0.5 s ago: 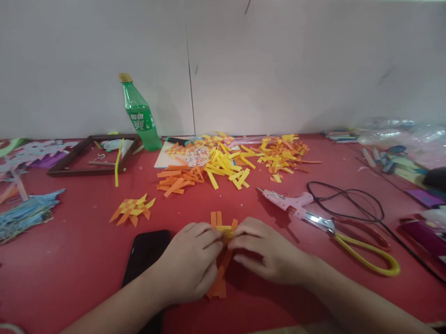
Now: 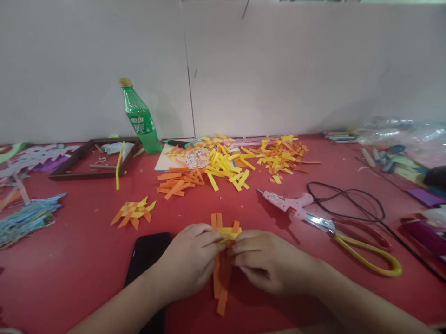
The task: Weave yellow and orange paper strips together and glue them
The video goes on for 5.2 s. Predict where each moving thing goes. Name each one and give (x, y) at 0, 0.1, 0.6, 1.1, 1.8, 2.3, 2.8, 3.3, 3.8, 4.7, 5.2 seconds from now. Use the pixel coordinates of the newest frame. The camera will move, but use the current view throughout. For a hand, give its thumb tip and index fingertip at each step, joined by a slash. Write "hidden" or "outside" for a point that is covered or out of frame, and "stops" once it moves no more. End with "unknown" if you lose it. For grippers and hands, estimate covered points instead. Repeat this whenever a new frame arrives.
left hand: (213, 253)/(229, 249) (214, 253)/(229, 249) (223, 265)/(228, 251) (224, 270)/(232, 252) (223, 271)/(228, 252) (224, 263)/(227, 249) stops
right hand: (243, 265)/(229, 273) (244, 265)/(231, 275) (244, 231)/(239, 234) (239, 237)/(232, 238) (233, 252)/(226, 235) (237, 246)/(229, 234) (235, 250)/(226, 235) (233, 251)/(224, 232) (235, 246)/(225, 227) (234, 254)/(227, 236) (232, 257)/(225, 235)

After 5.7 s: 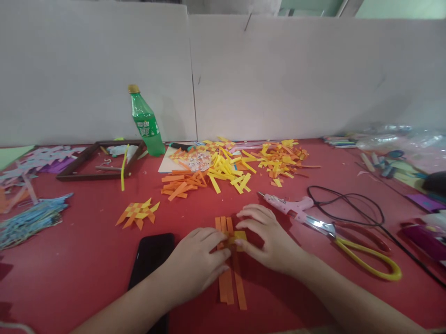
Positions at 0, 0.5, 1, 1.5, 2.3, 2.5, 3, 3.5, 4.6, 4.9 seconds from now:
left hand: (227, 266)/(231, 252) (224, 264)/(227, 254) (224, 265)/(229, 251) (224, 264)/(229, 252) (219, 258)/(231, 249) (220, 256)/(231, 247) (221, 256)/(230, 253) (224, 257)/(229, 252) (223, 260)/(225, 254) (220, 257)/(226, 254)
right hand: (238, 241)/(237, 232) (235, 252)/(239, 249) (241, 248)/(231, 247) (242, 248)/(230, 247) (235, 244)/(228, 239) (234, 244)/(228, 238) (232, 247)/(227, 238) (231, 247)/(228, 237) (232, 258)/(229, 237) (231, 256)/(228, 236)

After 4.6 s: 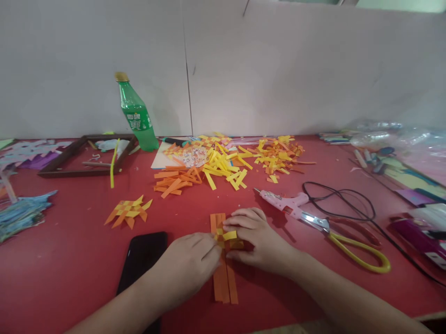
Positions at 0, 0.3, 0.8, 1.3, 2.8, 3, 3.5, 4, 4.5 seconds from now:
right hand: (227, 256)/(224, 234) (226, 254)/(224, 233) (227, 255)/(223, 234) (227, 254)/(223, 234) (227, 252)/(224, 240) (226, 254)/(222, 239) (226, 257)/(221, 239) (225, 260)/(222, 245) (225, 261)/(221, 247)

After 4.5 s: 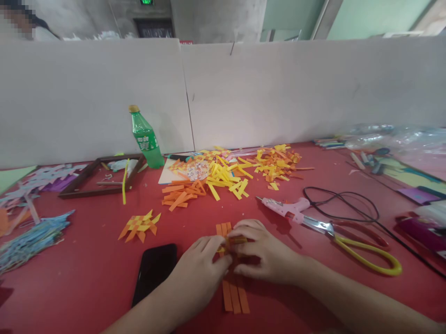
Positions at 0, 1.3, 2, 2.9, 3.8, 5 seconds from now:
left hand: (222, 266)/(231, 262) (224, 266)/(234, 259) (224, 267)/(238, 258) (224, 270)/(231, 254) (226, 268)/(232, 250) (226, 266)/(233, 263)
right hand: (234, 271)/(230, 257) (238, 250)/(231, 248) (238, 250)/(229, 244) (238, 257)/(231, 249) (239, 257)/(232, 250) (248, 247)/(237, 249)

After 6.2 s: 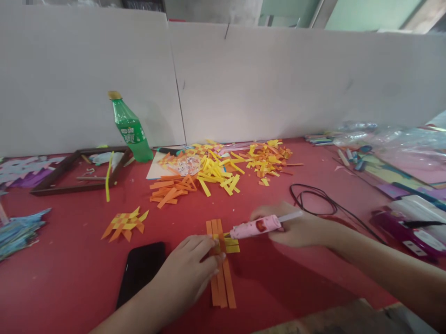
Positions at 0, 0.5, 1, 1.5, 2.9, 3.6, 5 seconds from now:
pink hot glue gun: (258, 226) (249, 229) (247, 227) (246, 225) (275, 205) stops
right hand: (271, 226)/(260, 231) (266, 229)/(262, 235) (266, 226)/(250, 233) (266, 225)/(250, 235) (285, 196)/(278, 197) (239, 240)/(216, 235) (242, 237)/(219, 231)

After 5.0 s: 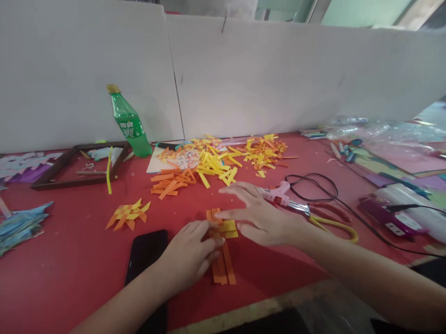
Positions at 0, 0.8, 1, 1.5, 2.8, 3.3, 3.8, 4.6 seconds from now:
left hand: (212, 250)/(223, 244) (213, 240)/(222, 230) (201, 232)/(215, 227) (195, 236)/(212, 233) (207, 222)/(202, 204) (215, 242)/(208, 242) (214, 244)/(215, 243) (218, 250)/(222, 245)
right hand: (241, 223)/(219, 218) (235, 231)/(228, 234) (234, 228)/(224, 226) (231, 226)/(226, 228) (232, 214)/(238, 202) (230, 233)/(222, 236) (227, 240)/(223, 240) (228, 251)/(223, 231)

